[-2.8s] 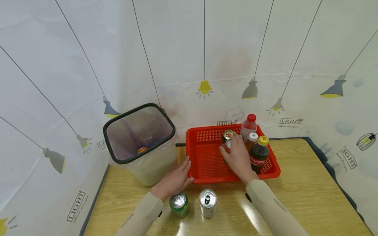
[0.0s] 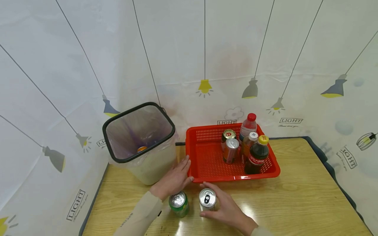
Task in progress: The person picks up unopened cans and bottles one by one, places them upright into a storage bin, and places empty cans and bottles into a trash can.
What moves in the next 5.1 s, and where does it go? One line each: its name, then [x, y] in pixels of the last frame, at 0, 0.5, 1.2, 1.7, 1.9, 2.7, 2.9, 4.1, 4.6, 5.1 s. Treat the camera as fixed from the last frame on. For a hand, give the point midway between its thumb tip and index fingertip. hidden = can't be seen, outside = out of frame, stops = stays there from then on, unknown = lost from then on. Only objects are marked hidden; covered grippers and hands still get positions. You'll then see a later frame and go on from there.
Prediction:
tall silver-pink can with black tab: [207, 202] [208, 202] [213, 199] [224, 186] [231, 178] [234, 158] [233, 158] [233, 161] stops
right hand: [201, 194] [201, 196] [205, 193] [218, 178] [225, 168] [230, 149] [229, 149] [230, 150] [229, 151] [226, 158]

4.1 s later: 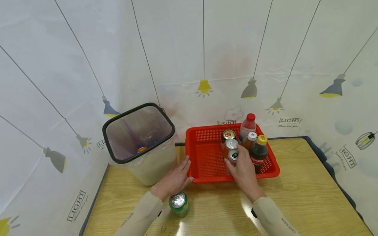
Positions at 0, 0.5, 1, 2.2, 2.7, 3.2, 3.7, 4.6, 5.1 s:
green soda can: [179, 205] [179, 205] [179, 205] [179, 203] [178, 203] [185, 198] [202, 179] [216, 158] [213, 162]
right hand: [230, 150] [228, 151] [226, 158] [175, 193] [175, 197] [181, 191] [197, 173] [212, 152] [211, 157]

